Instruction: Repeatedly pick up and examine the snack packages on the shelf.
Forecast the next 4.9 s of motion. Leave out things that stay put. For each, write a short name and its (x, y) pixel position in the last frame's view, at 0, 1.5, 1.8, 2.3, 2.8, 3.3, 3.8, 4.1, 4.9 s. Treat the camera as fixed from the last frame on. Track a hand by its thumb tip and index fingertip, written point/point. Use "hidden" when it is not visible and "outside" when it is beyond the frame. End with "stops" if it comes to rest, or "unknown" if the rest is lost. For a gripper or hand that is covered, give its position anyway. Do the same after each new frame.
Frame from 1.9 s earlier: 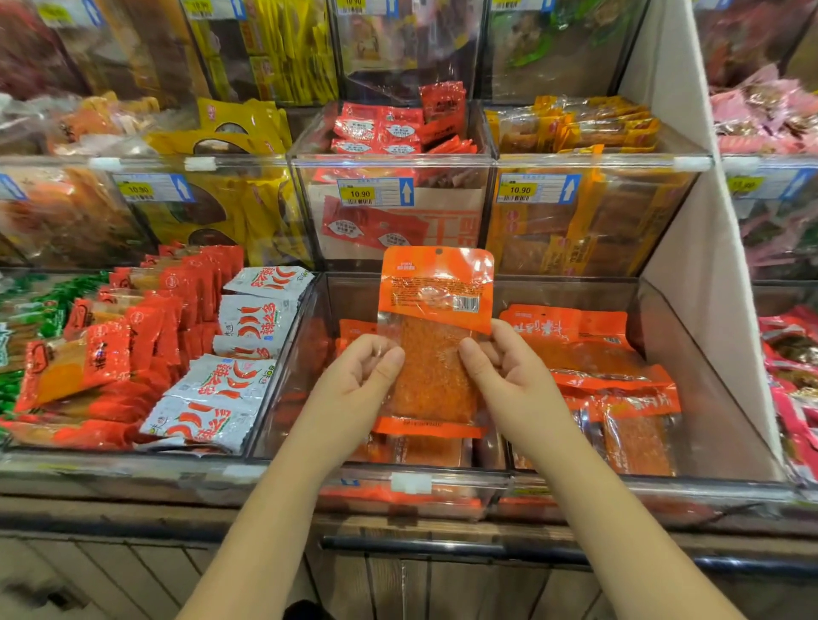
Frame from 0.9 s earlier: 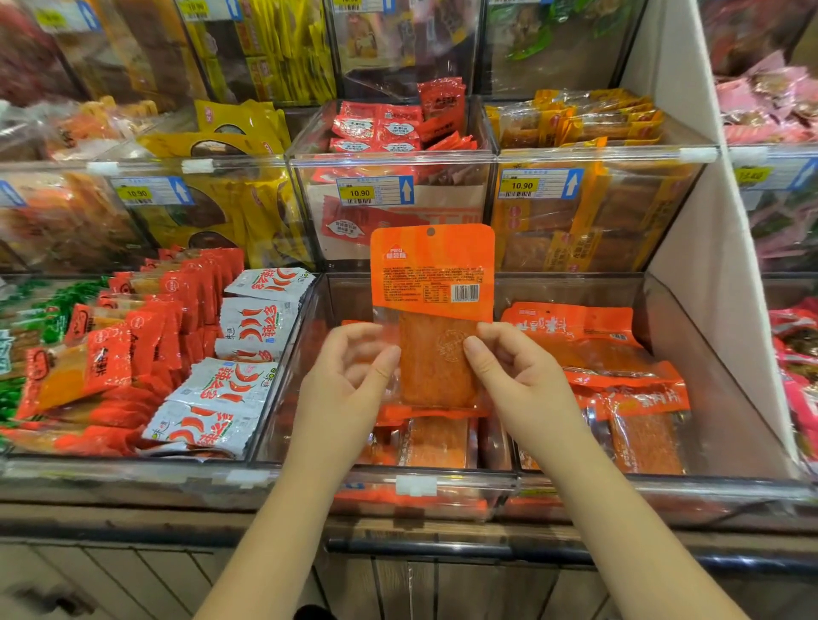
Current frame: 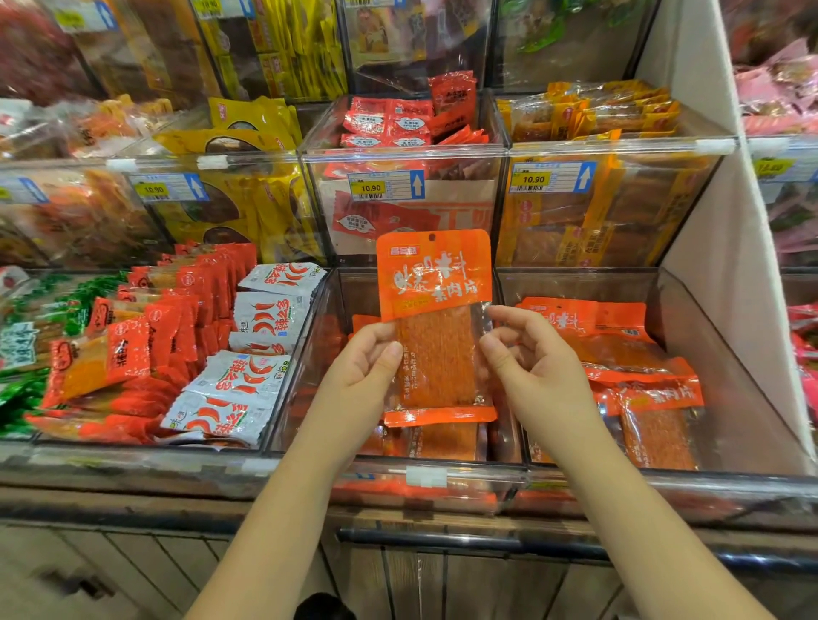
orange snack packet: (436, 329) (671, 382) (659, 390) (665, 396) stops
orange snack packet: hidden (384, 365) (384, 365) (384, 365) (378, 357) (393, 351) (405, 304) (466, 312) (459, 318)
left hand: (396, 342)/(414, 329) (624, 453)/(530, 347) (655, 474)/(526, 346) (623, 468)/(549, 362) (397, 363)/(361, 345) (404, 372)/(358, 325) (435, 335)/(369, 277) (455, 350)/(416, 295) (413, 346)/(423, 337)
right hand: (487, 339)/(488, 309) (646, 390)/(648, 352) (633, 433)/(653, 351) (632, 444)/(645, 380) (451, 344)/(488, 299) (454, 356)/(477, 312) (474, 311)/(472, 295) (496, 326)/(484, 329) (491, 339)/(484, 330)

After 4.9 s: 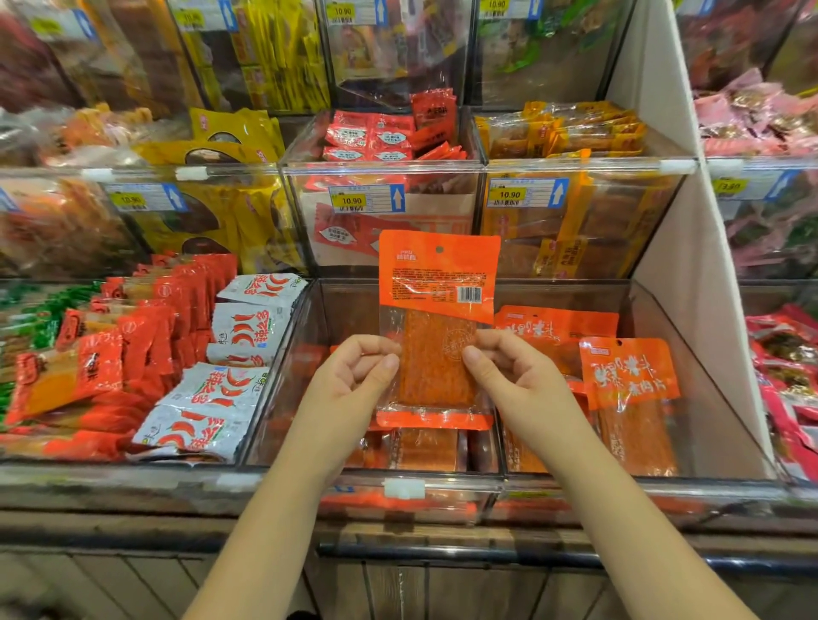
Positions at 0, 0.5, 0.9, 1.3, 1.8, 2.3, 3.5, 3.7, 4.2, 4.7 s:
orange snack packet: (436, 330) (439, 334) (419, 354) (429, 359) (426, 343) (426, 360) (553, 412) (548, 412) (563, 401) (563, 401)
left hand: (391, 357)/(402, 348) (401, 363)/(386, 330) (416, 363)/(424, 335) (395, 349)/(410, 337) (390, 348)/(406, 329) (401, 355)/(403, 337) (595, 465)/(499, 353) (551, 449)/(502, 363) (426, 373)/(390, 386) (429, 379)/(396, 353)
right hand: (468, 350)/(461, 341) (475, 343)/(465, 344) (462, 351)/(456, 322) (464, 354)/(466, 331) (466, 351)/(460, 343) (443, 369)/(462, 296) (539, 436)/(552, 377) (540, 419)/(555, 376) (448, 362)/(474, 315) (448, 364)/(465, 320)

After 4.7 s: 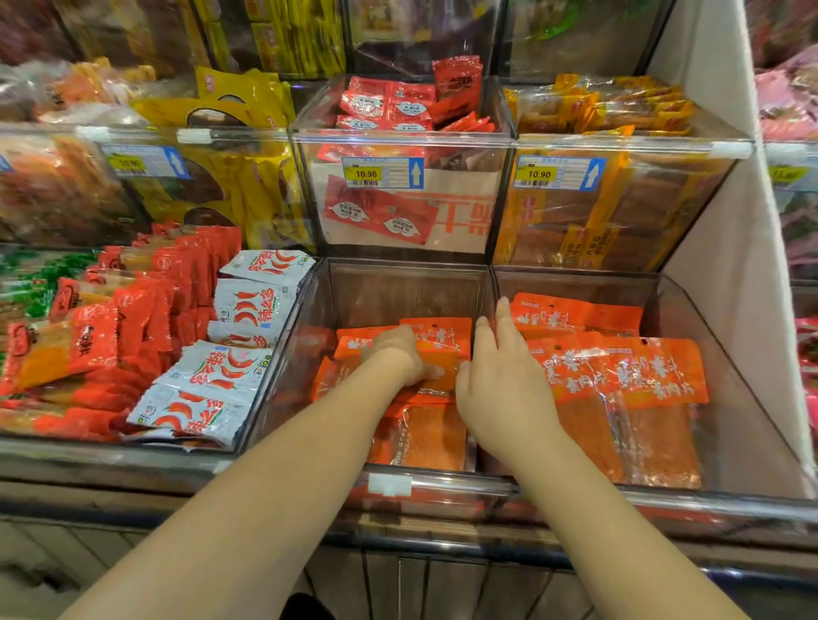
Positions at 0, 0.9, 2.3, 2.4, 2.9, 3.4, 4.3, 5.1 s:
orange snack packet: (435, 360) (453, 334) (437, 334) (429, 347) (441, 329) (442, 340) (657, 350) (639, 356)
left hand: (440, 369)/(406, 340) (402, 344)/(424, 334) (462, 383)/(457, 343) (430, 363)/(439, 338) (400, 351)/(410, 320) (399, 354)/(410, 324) (601, 443)/(524, 345) (637, 481)/(559, 376)
right hand: (463, 355)/(483, 309) (488, 338)/(474, 330) (479, 350)/(456, 329) (476, 352)/(467, 323) (478, 356)/(481, 334) (477, 357)/(483, 344) (665, 346)/(656, 302) (621, 342)/(628, 344)

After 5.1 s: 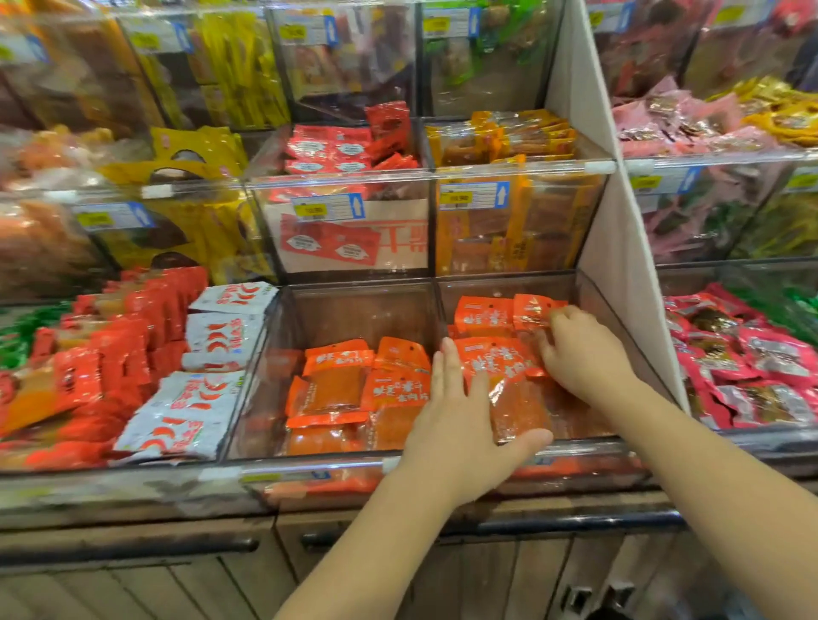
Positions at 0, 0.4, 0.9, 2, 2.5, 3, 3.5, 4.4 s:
orange snack packet: (332, 385) (332, 385) (332, 378) (370, 324) (374, 320) (393, 315) (366, 323) (370, 326)
left hand: (546, 432)/(487, 360) (345, 379)/(341, 371) (349, 384)/(306, 355) (355, 348)/(359, 333) (359, 348)/(361, 328) (399, 363)/(384, 327) (356, 347)/(365, 328) (347, 343)/(365, 332)
right hand: (537, 327)/(547, 329) (400, 341)/(429, 306) (394, 350)/(419, 309) (417, 336)/(407, 348) (408, 346)/(403, 334) (414, 336)/(404, 329) (409, 346)/(411, 312) (413, 341)/(422, 290)

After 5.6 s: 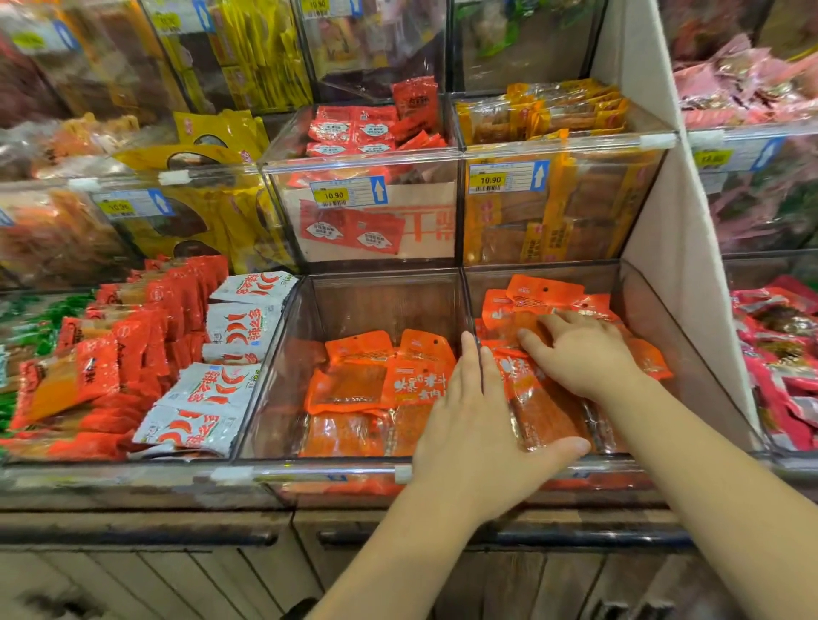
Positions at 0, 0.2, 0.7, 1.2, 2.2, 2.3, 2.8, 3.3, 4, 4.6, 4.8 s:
orange snack packet: (415, 407) (415, 407) (405, 409) (387, 383) (385, 329) (386, 330) (400, 303) (385, 321) (391, 325) (492, 302) (586, 300)
left hand: (582, 438)/(485, 336) (556, 441)/(499, 352) (424, 420)/(388, 395) (405, 367)/(383, 354) (362, 327)/(390, 331) (359, 327)/(390, 331) (374, 348)/(370, 319) (370, 342)/(392, 326) (359, 336)/(382, 323) (399, 356)/(395, 334) (552, 412)/(482, 328)
right hand: (522, 332)/(542, 319) (529, 320)/(539, 323) (420, 370)/(456, 316) (436, 352)/(452, 319) (441, 329)/(433, 344) (442, 329)/(433, 345) (438, 332)/(438, 331) (429, 340)/(438, 301) (450, 329)/(447, 314) (511, 313)/(499, 278) (572, 297)/(584, 287)

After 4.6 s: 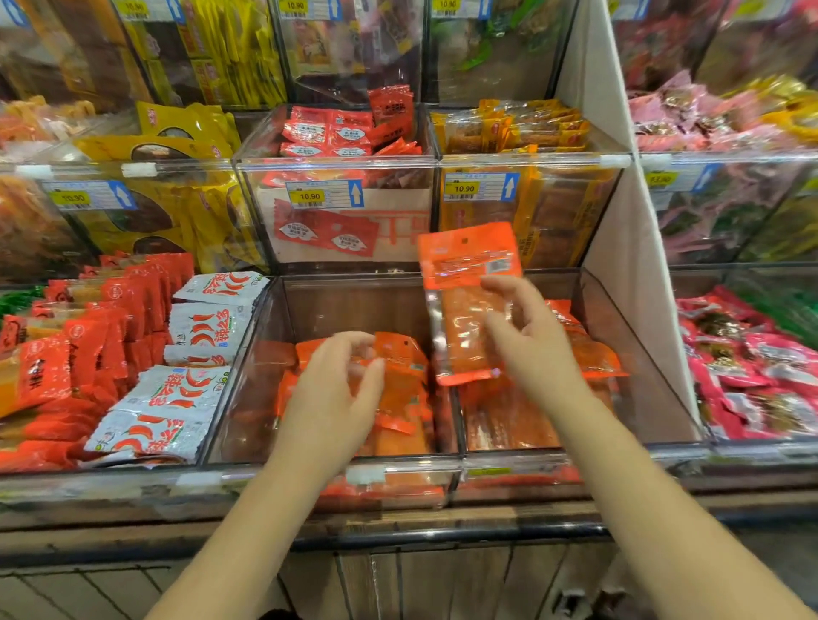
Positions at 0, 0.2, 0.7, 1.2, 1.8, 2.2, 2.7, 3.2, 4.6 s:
orange snack packet: (470, 304) (555, 305) (553, 324) stops
orange snack packet: (319, 371) (319, 371) (319, 371) (319, 371) (330, 370) (356, 319) (397, 320) (395, 312) (381, 316)
left hand: (379, 356)/(374, 335) (525, 409)/(458, 330) (573, 436)/(479, 338) (410, 361)/(404, 337) (349, 384)/(309, 350) (361, 336)/(318, 279) (353, 343)/(363, 332) (347, 339)/(361, 337) (348, 346)/(358, 322)
right hand: (486, 316)/(476, 282) (541, 302)/(552, 293) (535, 324)/(548, 319) (461, 320)/(477, 311) (389, 365)/(420, 317) (407, 324)/(414, 300) (435, 323)/(420, 329) (428, 331)/(423, 311) (431, 337)/(425, 321)

